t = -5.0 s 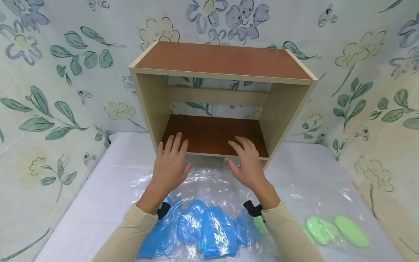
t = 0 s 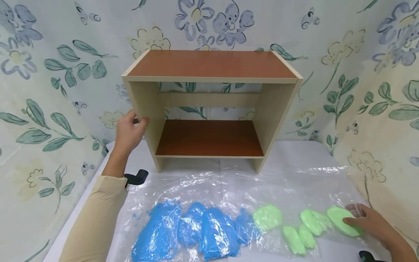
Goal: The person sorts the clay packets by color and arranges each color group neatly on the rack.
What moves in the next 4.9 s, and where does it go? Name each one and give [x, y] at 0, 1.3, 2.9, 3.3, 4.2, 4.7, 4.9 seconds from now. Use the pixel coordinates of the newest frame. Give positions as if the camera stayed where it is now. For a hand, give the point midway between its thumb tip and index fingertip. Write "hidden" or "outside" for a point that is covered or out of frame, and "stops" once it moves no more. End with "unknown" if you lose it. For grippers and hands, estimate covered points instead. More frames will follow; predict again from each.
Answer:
smooth oval green clay packet: [344, 221] [335, 177] [327, 95] [311, 86] [268, 77] [236, 76] [222, 77]
right hand: [349, 215] [347, 172] [344, 89] [329, 76] [278, 79] [247, 79] [233, 79]

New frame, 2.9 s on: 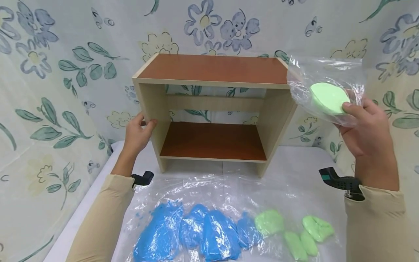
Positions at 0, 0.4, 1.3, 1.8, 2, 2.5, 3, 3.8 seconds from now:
smooth oval green clay packet: [330, 99] [314, 90] [272, 81] [241, 80] [228, 80] [195, 75] [170, 69] [156, 73]
right hand: [347, 94] [333, 81] [283, 83] [253, 82] [239, 82] [205, 76] [178, 68] [163, 73]

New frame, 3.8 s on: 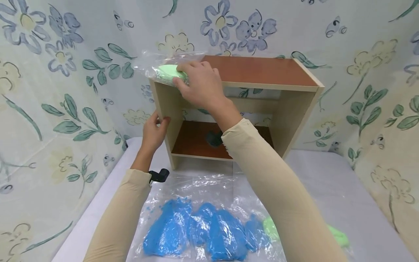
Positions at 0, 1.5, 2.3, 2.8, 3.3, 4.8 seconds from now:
right hand: [178, 73] [269, 162] [345, 233] [346, 236] [353, 235] [340, 221]

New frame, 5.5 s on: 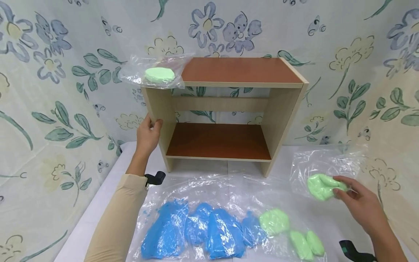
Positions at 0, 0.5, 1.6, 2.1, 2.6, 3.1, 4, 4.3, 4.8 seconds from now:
dented green clay packet: [325, 187] [339, 161] [333, 86] [291, 69] [264, 62] [238, 63] [199, 71] [204, 77] [218, 76]
right hand: [338, 183] [355, 158] [349, 80] [309, 60] [280, 54] [253, 55] [214, 57] [219, 64] [233, 57]

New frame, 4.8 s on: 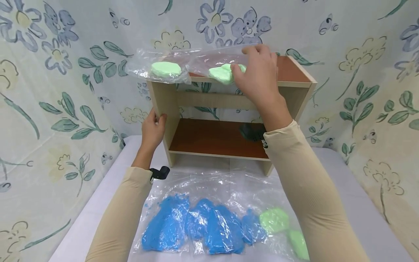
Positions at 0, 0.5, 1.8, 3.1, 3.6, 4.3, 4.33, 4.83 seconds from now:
dented green clay packet: [226, 73] [226, 67] [236, 37] [197, 69] [203, 68] [206, 68] stops
right hand: [241, 54] [221, 61] [246, 24] [198, 65] [207, 56] [258, 149] [261, 152] [290, 192]

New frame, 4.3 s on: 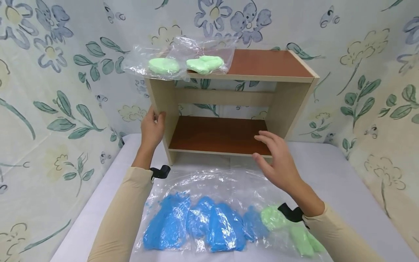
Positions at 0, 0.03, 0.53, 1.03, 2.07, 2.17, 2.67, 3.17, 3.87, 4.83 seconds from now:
small green clay packet: [316, 242] [316, 242] [316, 242] [316, 242] [308, 216] [308, 215] [312, 210] [324, 189] [327, 173] [377, 75]
right hand: [259, 146] [261, 149] [291, 189] [322, 218] [321, 216] [319, 217] [316, 206] [324, 189] [326, 173] [376, 70]

